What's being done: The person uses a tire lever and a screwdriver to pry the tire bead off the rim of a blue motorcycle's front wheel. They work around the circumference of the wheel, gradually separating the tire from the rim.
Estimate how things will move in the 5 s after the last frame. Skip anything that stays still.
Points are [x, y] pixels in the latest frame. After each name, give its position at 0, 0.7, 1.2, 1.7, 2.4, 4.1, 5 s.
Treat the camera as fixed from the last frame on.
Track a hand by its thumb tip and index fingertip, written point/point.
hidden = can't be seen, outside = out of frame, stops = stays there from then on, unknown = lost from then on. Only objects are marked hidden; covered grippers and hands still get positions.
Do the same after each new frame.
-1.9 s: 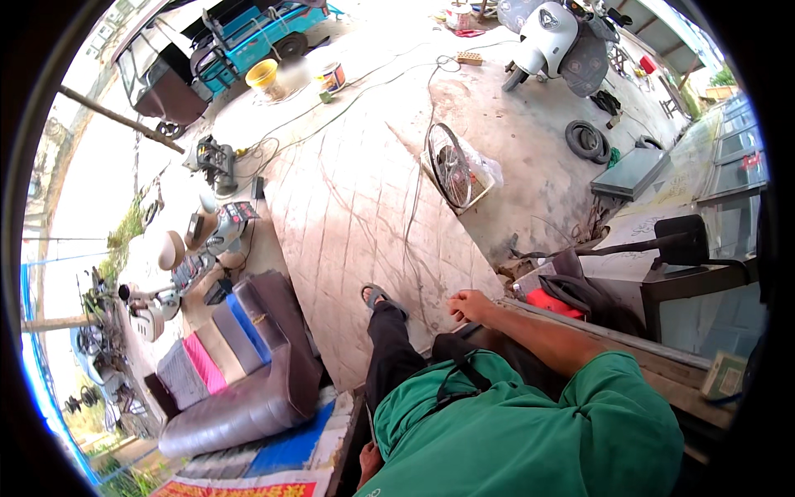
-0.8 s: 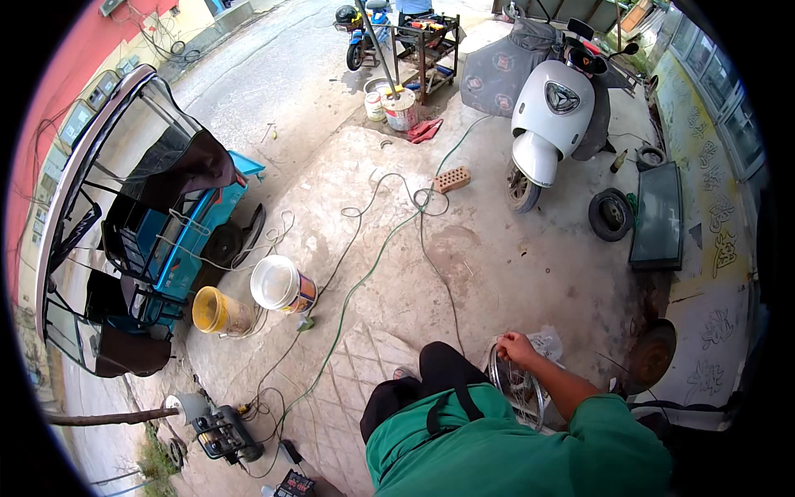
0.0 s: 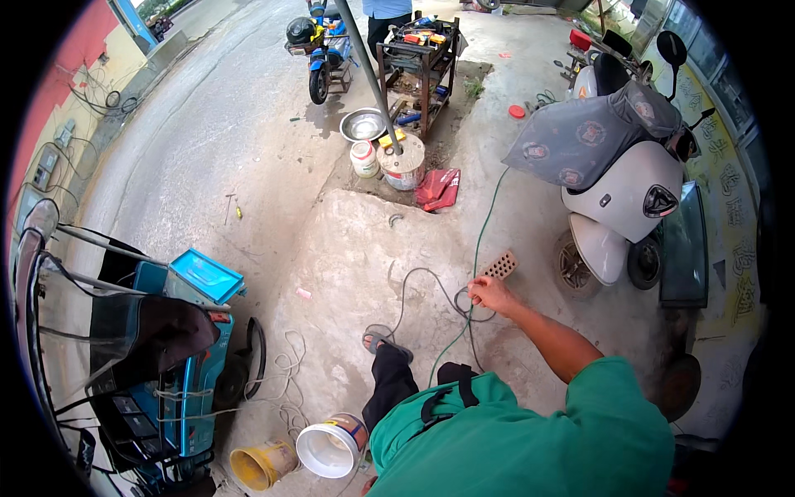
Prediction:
long flat metal tire lever: hidden [249, 277] [227, 223] [215, 142] [241, 89] [307, 84] [305, 81]
left hand: [370, 475]/[369, 468] [249, 288]/[251, 290] [218, 223]/[221, 229] [209, 146]/[210, 150] [232, 90]/[233, 94] [320, 71]/[329, 77] [319, 75]/[322, 82]
right hand: [472, 287]/[471, 289] [403, 220]/[404, 224] [334, 170]/[337, 177] [290, 123]/[294, 128] [224, 102]/[223, 105] [297, 88]/[303, 90] [295, 84]/[296, 88]

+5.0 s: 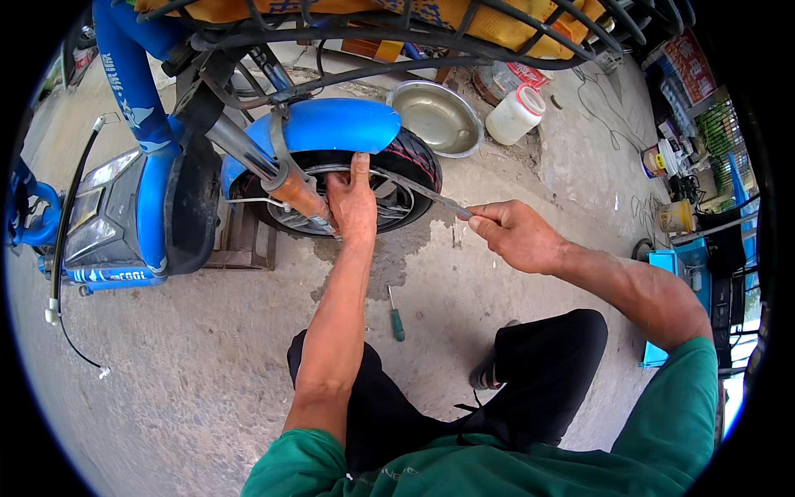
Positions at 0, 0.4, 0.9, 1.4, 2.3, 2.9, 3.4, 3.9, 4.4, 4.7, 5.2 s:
long flat metal tire lever: [425, 191] [440, 181] [434, 211] [478, 204] [439, 212] [433, 223] [452, 208] [438, 222] [464, 212] [457, 211] [449, 232]
left hand: [359, 150]/[357, 169] [372, 163]/[365, 168] [392, 157]/[371, 167] [374, 159]/[364, 166] [348, 160]/[344, 160] [364, 163]/[346, 151] [366, 165]/[354, 155] [359, 160]/[349, 157] [359, 169]/[346, 155] stops
right hand: [470, 223]/[466, 225] [492, 193]/[502, 204] [467, 248]/[463, 246] [538, 238]/[506, 215] [495, 255]/[474, 235] [477, 269]/[459, 243] [511, 235]/[489, 220] [482, 269]/[467, 245] [518, 233]/[496, 222] [506, 234]/[483, 223] [490, 277]/[473, 258]

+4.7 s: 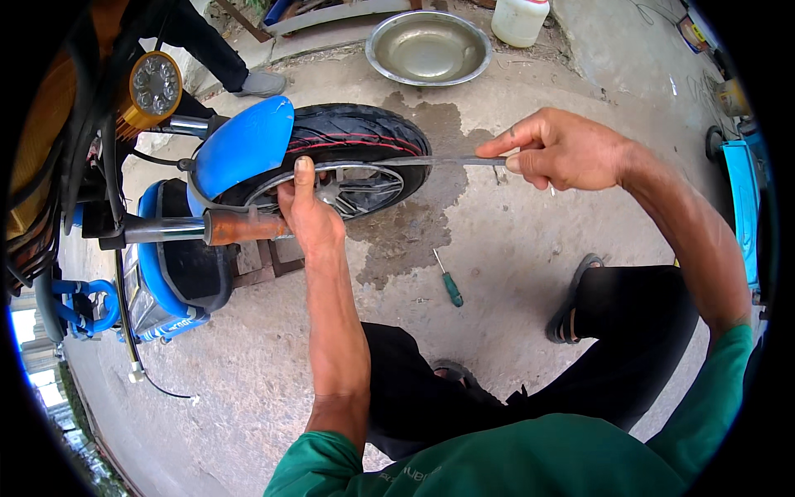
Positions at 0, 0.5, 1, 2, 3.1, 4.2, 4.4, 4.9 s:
long flat metal tire lever: [441, 160] [433, 193] [423, 181] [434, 151] [413, 194] [435, 126] [435, 176] [449, 171]
left hand: [306, 160]/[297, 150] [311, 161]/[302, 150] [318, 184]/[337, 159] [316, 157]/[327, 141] [327, 150]/[329, 142] [335, 149]/[334, 136] [354, 145]/[340, 138] [362, 153]/[344, 145]
right hand: [516, 171]/[486, 162] [503, 240]/[479, 216] [507, 210]/[472, 190] [521, 151]/[486, 143] [484, 236]/[456, 204] [515, 106]/[493, 106] [513, 198]/[491, 184] [523, 187]/[498, 176]

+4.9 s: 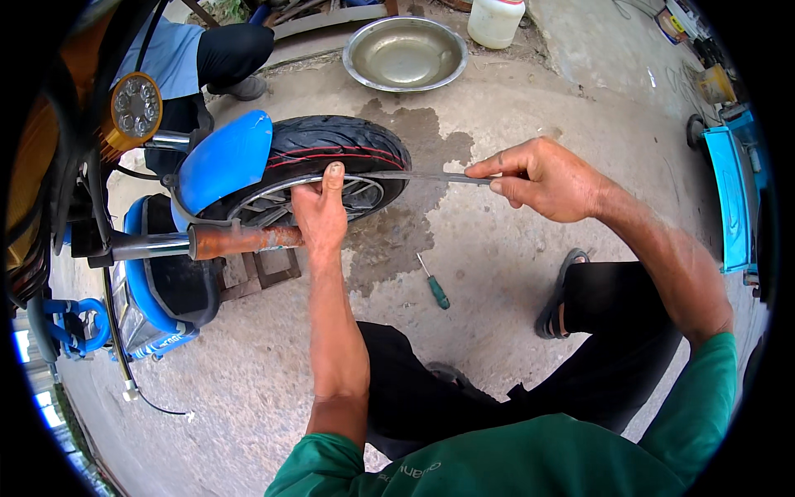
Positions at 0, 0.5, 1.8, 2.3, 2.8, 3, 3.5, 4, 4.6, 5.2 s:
long flat metal tire lever: [425, 176] [412, 197] [392, 193] [444, 189] [415, 174] [400, 154] [400, 153] [417, 192] [423, 152] [415, 160]
left hand: [340, 163]/[322, 156] [306, 151]/[306, 145] [260, 178]/[274, 159] [331, 201]/[325, 192] [312, 168]/[335, 141] [294, 173]/[327, 148] [315, 164]/[337, 155] [277, 178]/[312, 151] [341, 165]/[351, 154] [310, 162]/[322, 156]
right hand: [499, 189]/[474, 178] [479, 242]/[457, 218] [485, 228]/[457, 203] [521, 219]/[493, 197] [503, 189]/[473, 175] [484, 139]/[456, 129] [469, 130]/[448, 131] [497, 218]/[467, 198] [493, 136]/[471, 136] [491, 161]/[465, 154]

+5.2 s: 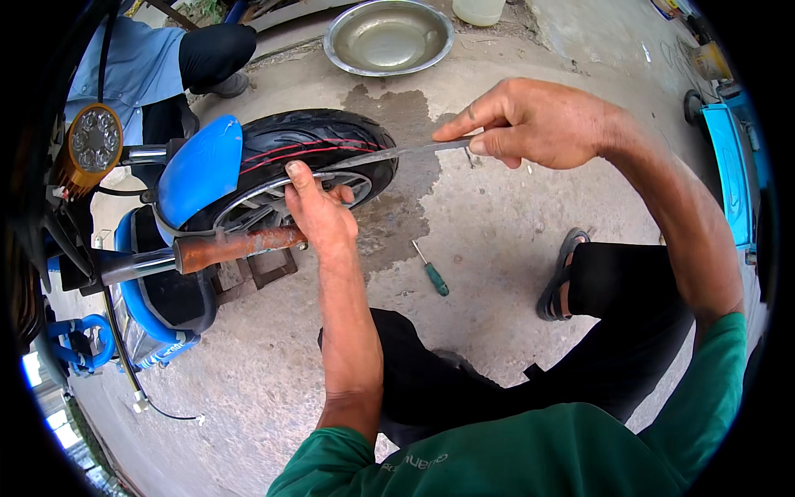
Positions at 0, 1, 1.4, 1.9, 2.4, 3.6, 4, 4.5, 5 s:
long flat metal tire lever: [397, 152] [413, 187] [413, 193] [424, 181] [388, 145] [417, 195] [411, 151] [403, 185] [441, 183]
left hand: [288, 162]/[302, 153] [268, 177]/[288, 150] [294, 167]/[302, 161] [274, 173]/[288, 160] [276, 169]/[290, 158] [312, 156]/[313, 155] [307, 157]/[308, 156] [287, 162]/[295, 155] [248, 177]/[268, 154]
right hand: [479, 148]/[451, 141] [511, 221]/[467, 186] [513, 220]/[476, 196] [528, 203]/[485, 185] [498, 113]/[459, 110] [501, 230]/[472, 213] [504, 149]/[477, 142] [500, 208]/[469, 187] [550, 209]/[517, 189]

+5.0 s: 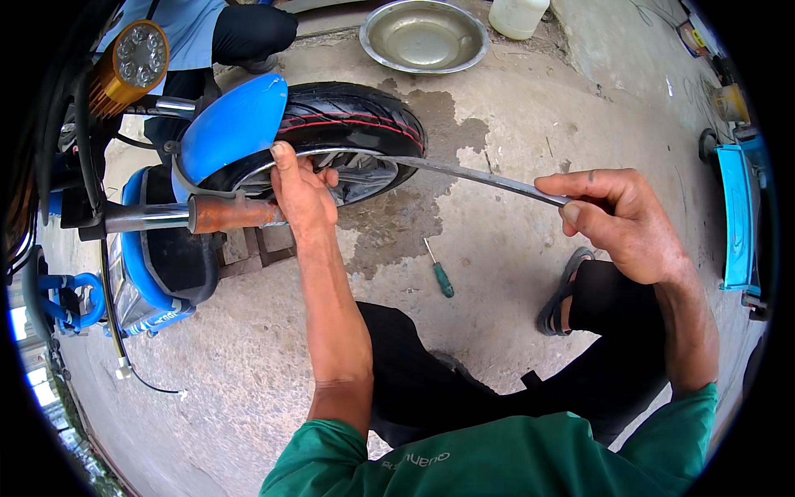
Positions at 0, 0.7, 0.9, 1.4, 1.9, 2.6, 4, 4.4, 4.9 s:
long flat metal tire lever: [470, 174] [454, 116] [456, 180] [449, 142] [445, 168] [424, 163] [446, 164] [446, 161] [410, 158]
left hand: [272, 144]/[293, 127] [305, 134]/[320, 131] [304, 139]/[315, 139] [340, 147]/[327, 137] [329, 132]/[314, 125] [280, 144]/[290, 136] [318, 184]/[292, 176] [348, 176]/[322, 163] [367, 176]/[338, 158]
right hand: [572, 212]/[542, 190] [539, 97]/[508, 96] [530, 210]/[504, 192] [538, 141]/[508, 132] [527, 193]/[499, 177] [516, 185]/[485, 170] [536, 187]/[508, 172] [542, 185]/[512, 171] [512, 180]/[473, 159]

